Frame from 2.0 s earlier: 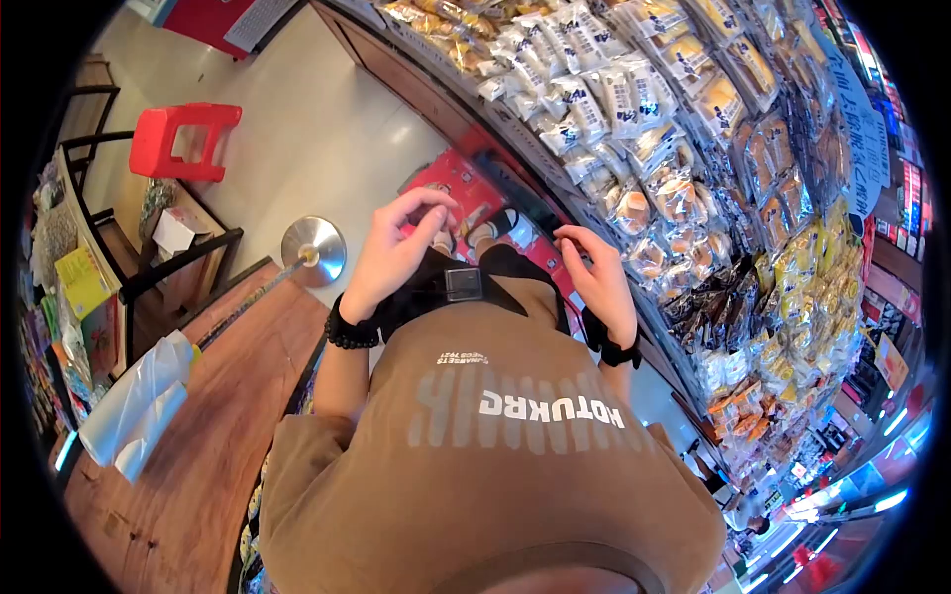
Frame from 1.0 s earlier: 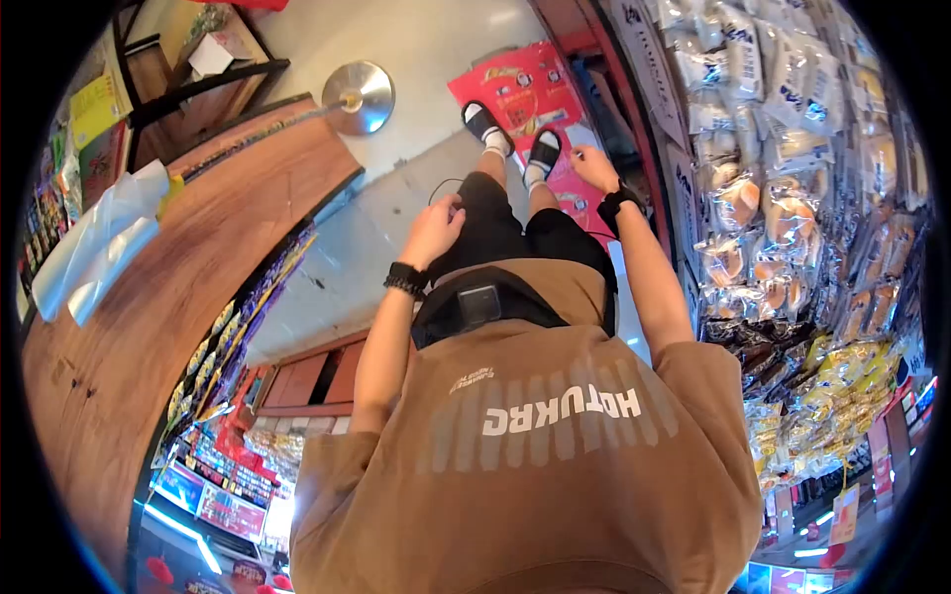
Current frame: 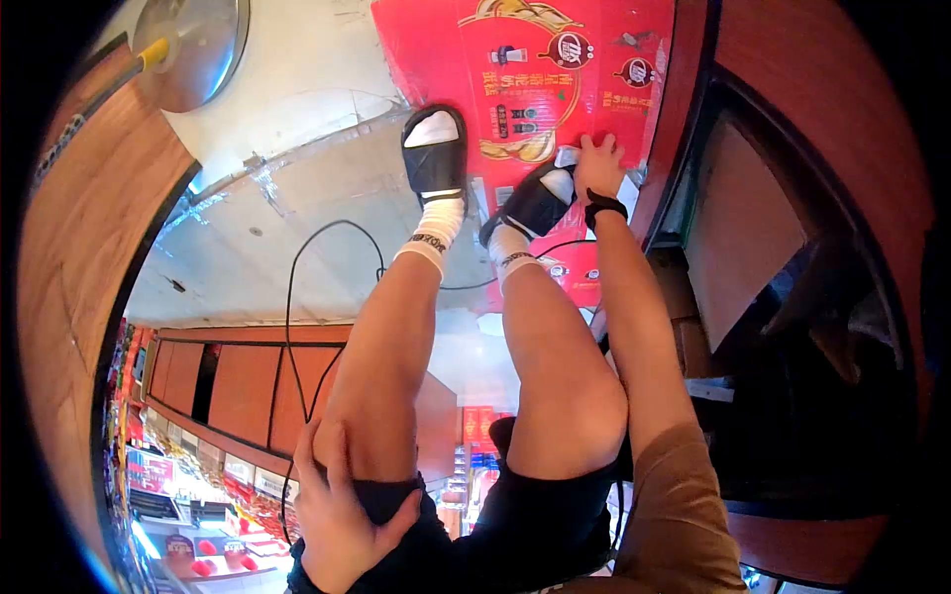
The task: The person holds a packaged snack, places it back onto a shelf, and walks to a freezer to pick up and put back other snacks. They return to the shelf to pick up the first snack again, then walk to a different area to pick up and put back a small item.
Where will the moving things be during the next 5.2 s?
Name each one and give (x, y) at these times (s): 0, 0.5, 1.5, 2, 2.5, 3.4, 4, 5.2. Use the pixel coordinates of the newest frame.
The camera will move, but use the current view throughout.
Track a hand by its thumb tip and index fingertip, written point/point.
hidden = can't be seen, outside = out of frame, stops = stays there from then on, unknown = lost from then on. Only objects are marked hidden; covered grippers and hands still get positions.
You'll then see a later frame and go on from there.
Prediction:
small white snack packet: (566, 156) (578, 270) hidden hidden hidden hidden hidden hidden
left hand: (409, 492)/(332, 416) (447, 493)/(407, 432) outside/(161, 581) unknown
right hand: (578, 149)/(584, 138) (566, 306)/(573, 251) unknown

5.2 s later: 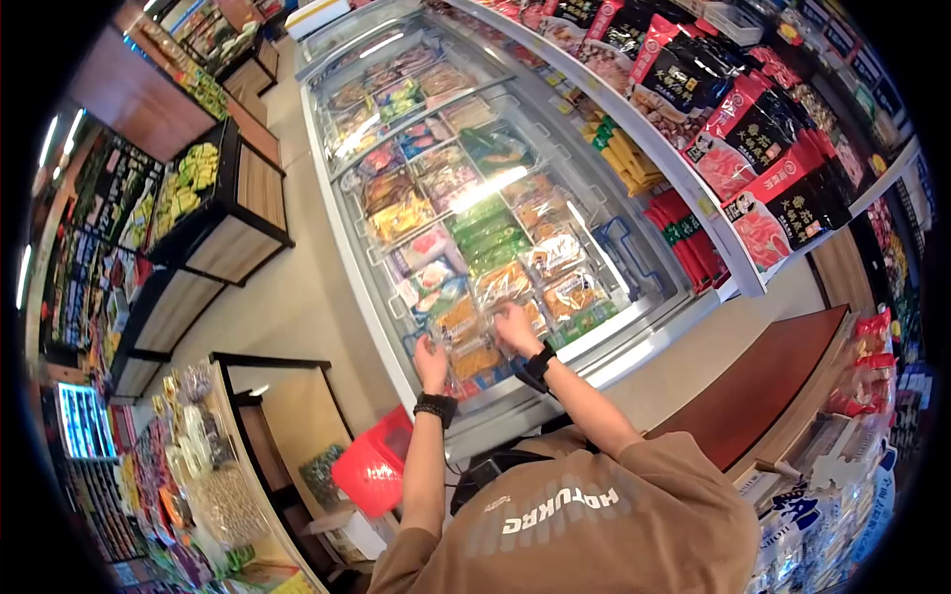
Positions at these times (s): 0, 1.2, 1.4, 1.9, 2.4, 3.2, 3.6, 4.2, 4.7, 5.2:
clear-wrapped golden brown cake pack: (467, 333) (477, 350) (491, 376) (484, 421) (497, 441) (553, 543) (556, 593) outside outside outside
left hand: (439, 338)/(427, 331) (441, 367)/(438, 362) (456, 383)/(452, 381) (450, 402)/(455, 406) (459, 410)/(464, 428) (549, 508)/(533, 519) (572, 573)/(552, 578) outside outside outside
right hand: (499, 312)/(495, 317) (521, 352)/(526, 352) (532, 358)/(532, 364) (520, 417)/(518, 426) (539, 438)/(530, 447) (585, 556)/(567, 561) outside outside outside outside

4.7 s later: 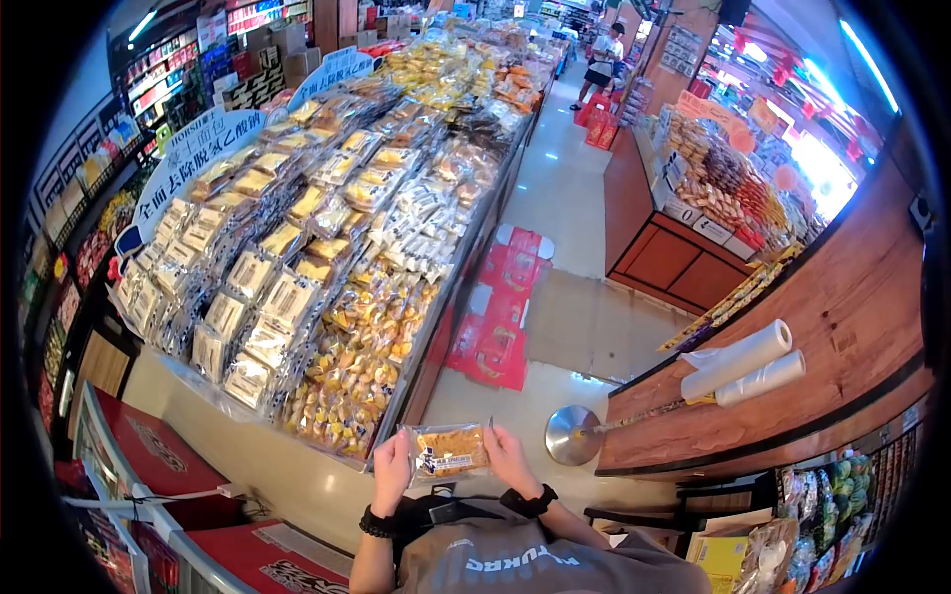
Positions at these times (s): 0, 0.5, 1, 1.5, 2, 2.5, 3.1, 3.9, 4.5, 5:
clear-wrapped golden brown cake pack: (447, 451) (463, 435) (496, 397) (554, 369) (584, 363) (583, 329) (550, 260) (546, 226) (509, 198) (462, 160)
left hand: (403, 428)/(406, 453) (426, 398)/(421, 423) (478, 362)/(481, 381) (543, 335)/(535, 354) (582, 324)/(572, 340) (571, 285)/(564, 299) (523, 221)/(520, 235) (531, 191)/(531, 201) (493, 178)/(495, 186) (450, 153)/(448, 156)
right hand: (485, 429)/(481, 438) (502, 413)/(494, 417) (535, 375)/(529, 381) (601, 347)/(591, 354) (623, 346)/(613, 350) (611, 308)/(608, 317) (568, 238)/(564, 246) (565, 207)/(563, 213) (527, 180)/(526, 182) (481, 145)/(477, 146)

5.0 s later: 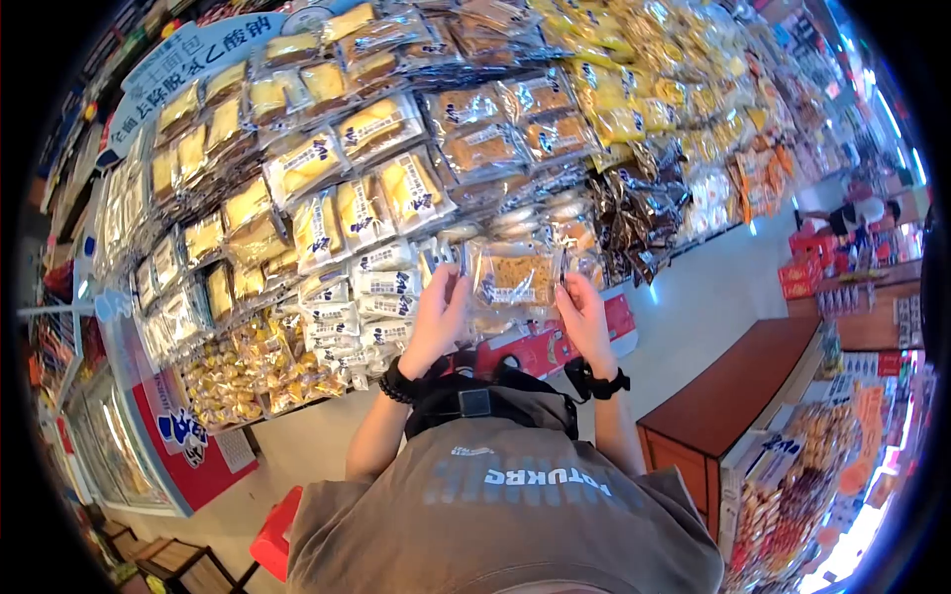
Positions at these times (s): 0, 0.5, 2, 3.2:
clear-wrapped golden brown cake pack: (513, 278) (480, 133) (475, 152) (475, 152)
left hand: (466, 277)/(464, 276) (440, 144)/(437, 130) (596, 219)/(594, 195) (434, 441)/(433, 430)
right hand: (557, 288)/(555, 279) (522, 133)/(521, 121) (618, 239)/(614, 238) (454, 422)/(448, 419)

